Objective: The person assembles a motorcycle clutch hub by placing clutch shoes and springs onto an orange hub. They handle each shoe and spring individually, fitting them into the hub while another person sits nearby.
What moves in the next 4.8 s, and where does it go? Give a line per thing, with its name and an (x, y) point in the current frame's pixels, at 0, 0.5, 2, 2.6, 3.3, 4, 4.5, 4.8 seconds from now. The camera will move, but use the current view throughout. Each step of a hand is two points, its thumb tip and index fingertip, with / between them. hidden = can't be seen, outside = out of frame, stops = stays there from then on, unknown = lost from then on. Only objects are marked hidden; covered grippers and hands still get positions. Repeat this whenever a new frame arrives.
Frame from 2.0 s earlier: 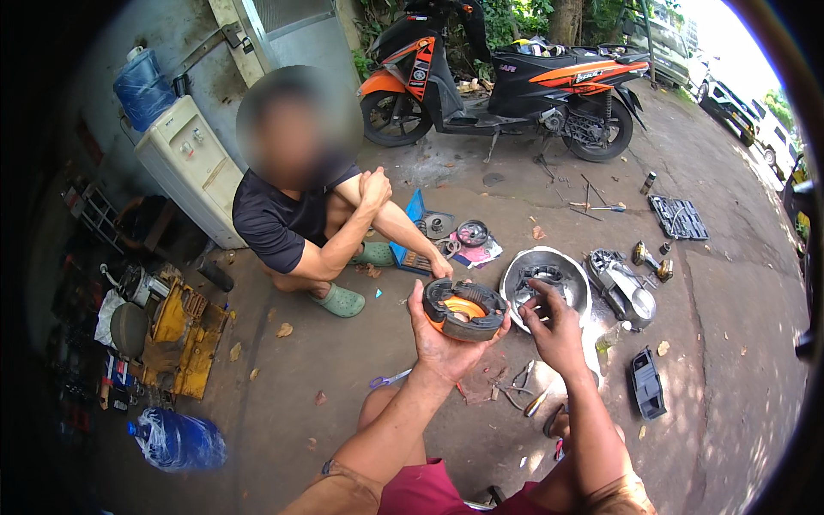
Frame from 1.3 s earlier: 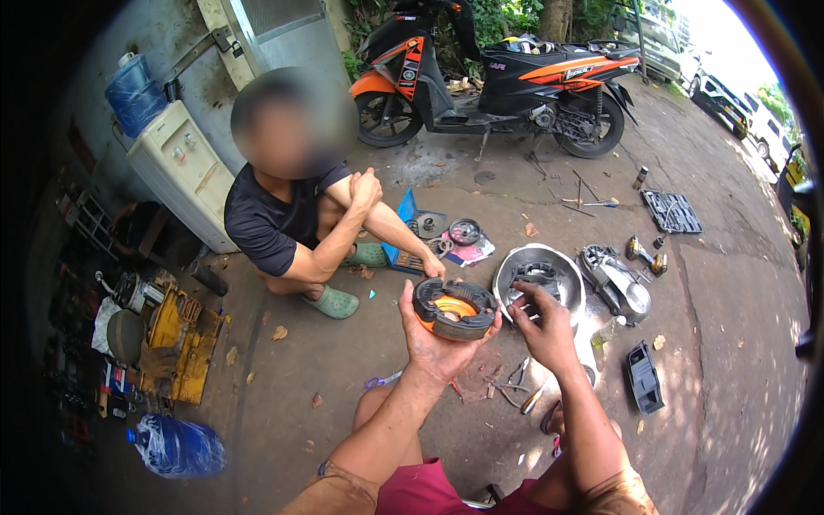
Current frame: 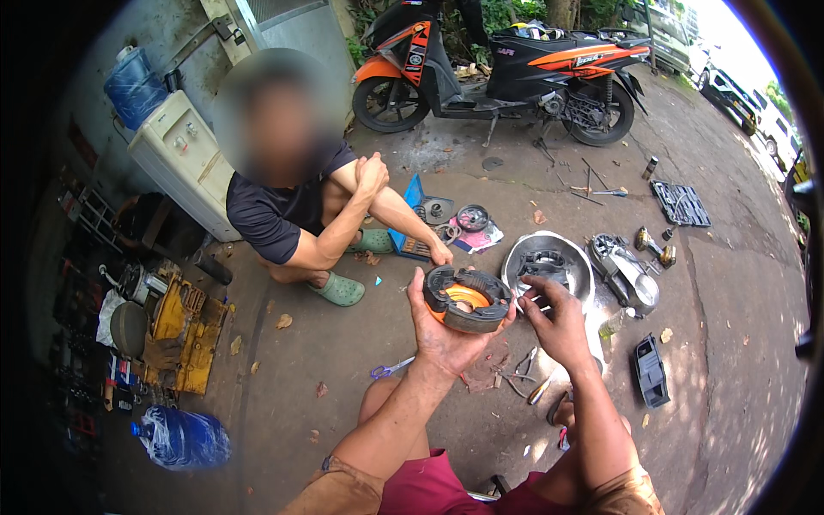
left hand: (411, 272)/(471, 262) (412, 272)/(472, 262) (414, 273)/(474, 265) (413, 272)/(471, 264) (416, 268)/(486, 255) (410, 268)/(480, 254) (416, 265)/(488, 251) (418, 266)/(495, 249)
right hand: (522, 303)/(525, 281) (523, 304)/(526, 283) (525, 305)/(529, 284) (525, 304)/(527, 285) (523, 292)/(527, 268) (525, 291)/(530, 268) (528, 290)/(536, 266) (532, 289)/(540, 265)

